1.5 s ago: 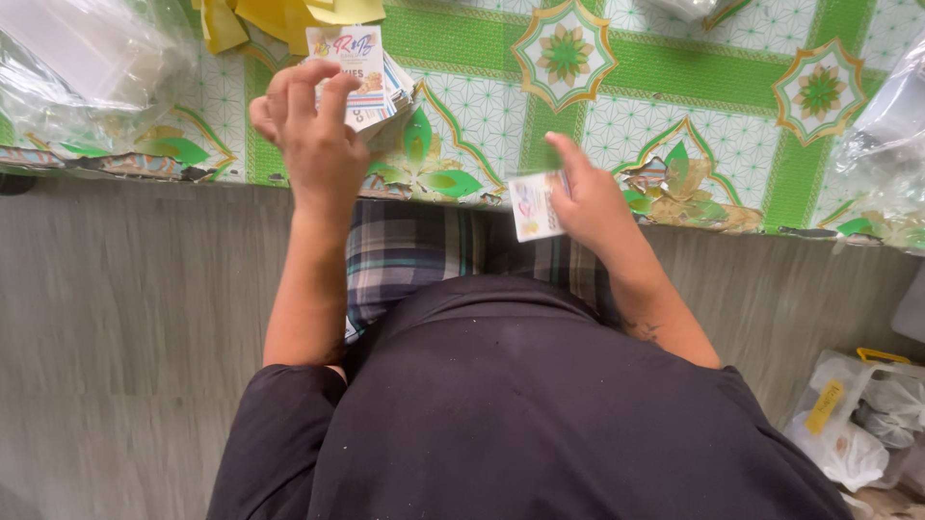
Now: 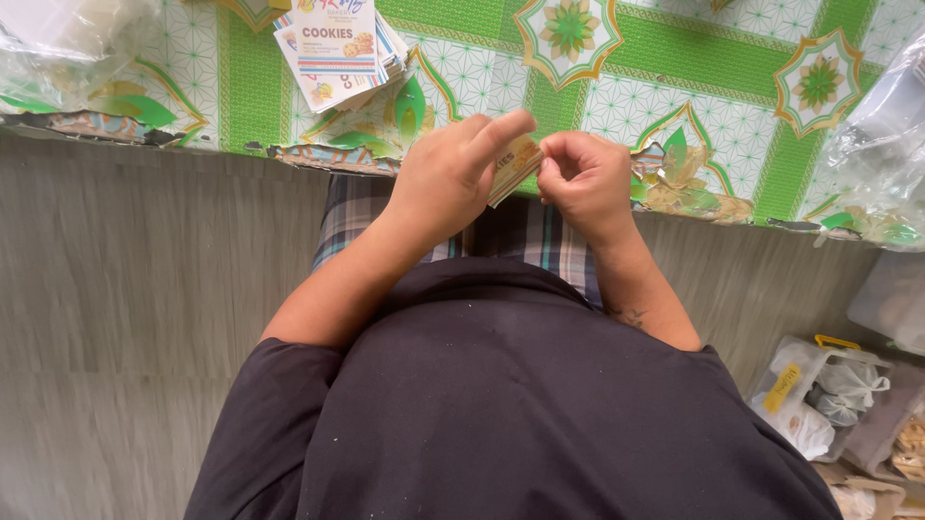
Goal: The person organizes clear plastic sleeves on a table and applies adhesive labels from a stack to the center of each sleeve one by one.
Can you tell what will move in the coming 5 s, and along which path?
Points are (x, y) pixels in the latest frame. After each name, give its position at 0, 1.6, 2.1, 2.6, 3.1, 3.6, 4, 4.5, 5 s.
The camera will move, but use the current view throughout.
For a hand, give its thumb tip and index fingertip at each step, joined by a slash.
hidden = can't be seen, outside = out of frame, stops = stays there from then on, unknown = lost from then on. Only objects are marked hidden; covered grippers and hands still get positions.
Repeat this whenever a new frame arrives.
cookies label sticker: (515, 169) (578, 92) (519, 80) (580, 35) (587, 34) (574, 52) (563, 44) (538, 44) (536, 44)
yellow label backing paper: hidden hidden (481, 83) outside hidden hidden hidden hidden hidden
left hand: (492, 154)/(526, 116) (425, 47)/(419, 35) (526, 67)/(542, 38) outside (531, 59)/(519, 48) (521, 61)/(498, 37) (526, 73)/(496, 57) (506, 66)/(490, 63) (491, 55)/(523, 9)
right hand: (544, 160)/(537, 159) (598, 118)/(601, 98) (591, 149)/(576, 103) (582, 145)/(582, 77) (629, 83)/(611, 73) (579, 62)/(587, 70) (568, 53)/(580, 68) (544, 67)/(567, 77) (545, 71)/(570, 28)

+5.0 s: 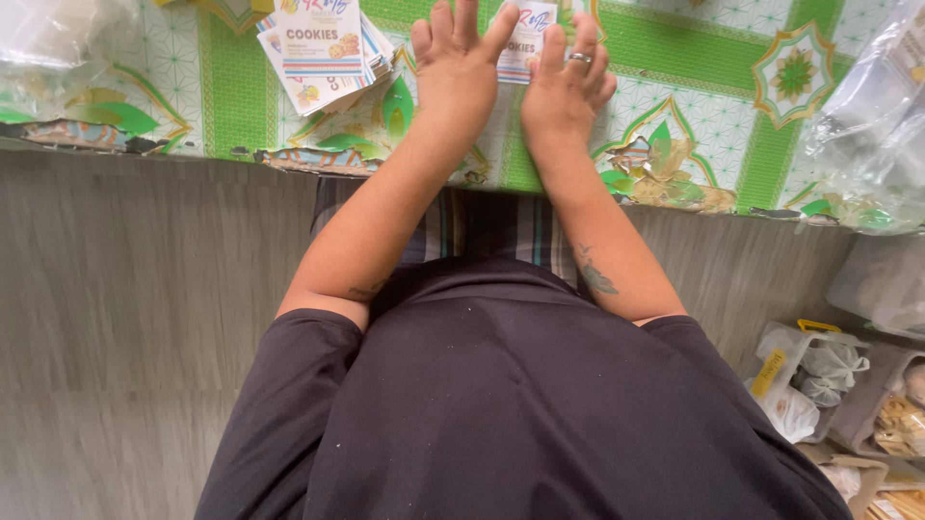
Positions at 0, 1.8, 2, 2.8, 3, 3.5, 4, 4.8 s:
cookies label sticker: (523, 40) hidden hidden outside outside outside outside outside
left hand: (478, 53)/(509, 5) (486, 144)/(476, 87) (488, 141)/(478, 84) (537, 116)/(533, 54) outside outside outside (667, 66)/outside

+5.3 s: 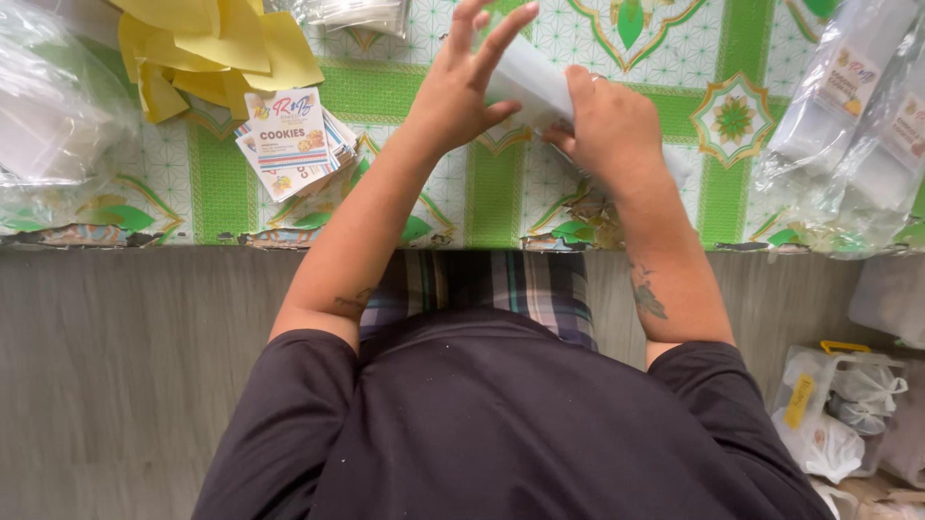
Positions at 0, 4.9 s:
stack of clear plastic sleeves: (564, 104) (653, 114)
left hand: (516, 112)/(526, 15) (452, 51)/(459, 46)
right hand: (548, 136)/(576, 69) (656, 169)/(697, 138)

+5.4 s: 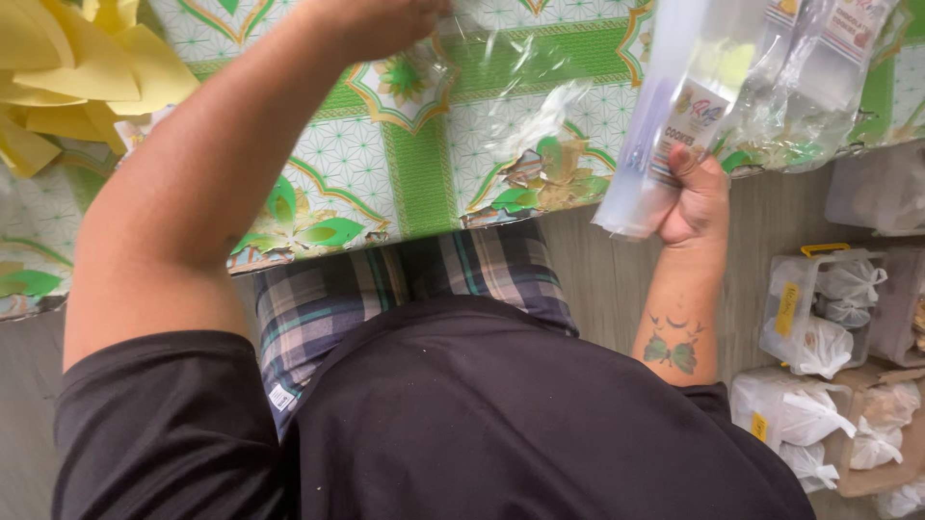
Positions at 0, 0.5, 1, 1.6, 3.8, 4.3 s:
cookies label sticker: (688, 133) (602, 117) hidden hidden (495, 162) (552, 162)
stack of clear plastic sleeves: (676, 108) (579, 115) (399, 104) (496, 117) (440, 168) (490, 148)
clear plastic packaging bag: hidden (490, 21) (490, 21) (490, 21) hidden (429, 61)
right hand: (683, 147)/(674, 121) (596, 151)/(567, 114) (451, 231)/(450, 97) (429, 138)/(425, 73) (519, 195)/(464, 112) (558, 212)/(522, 117)

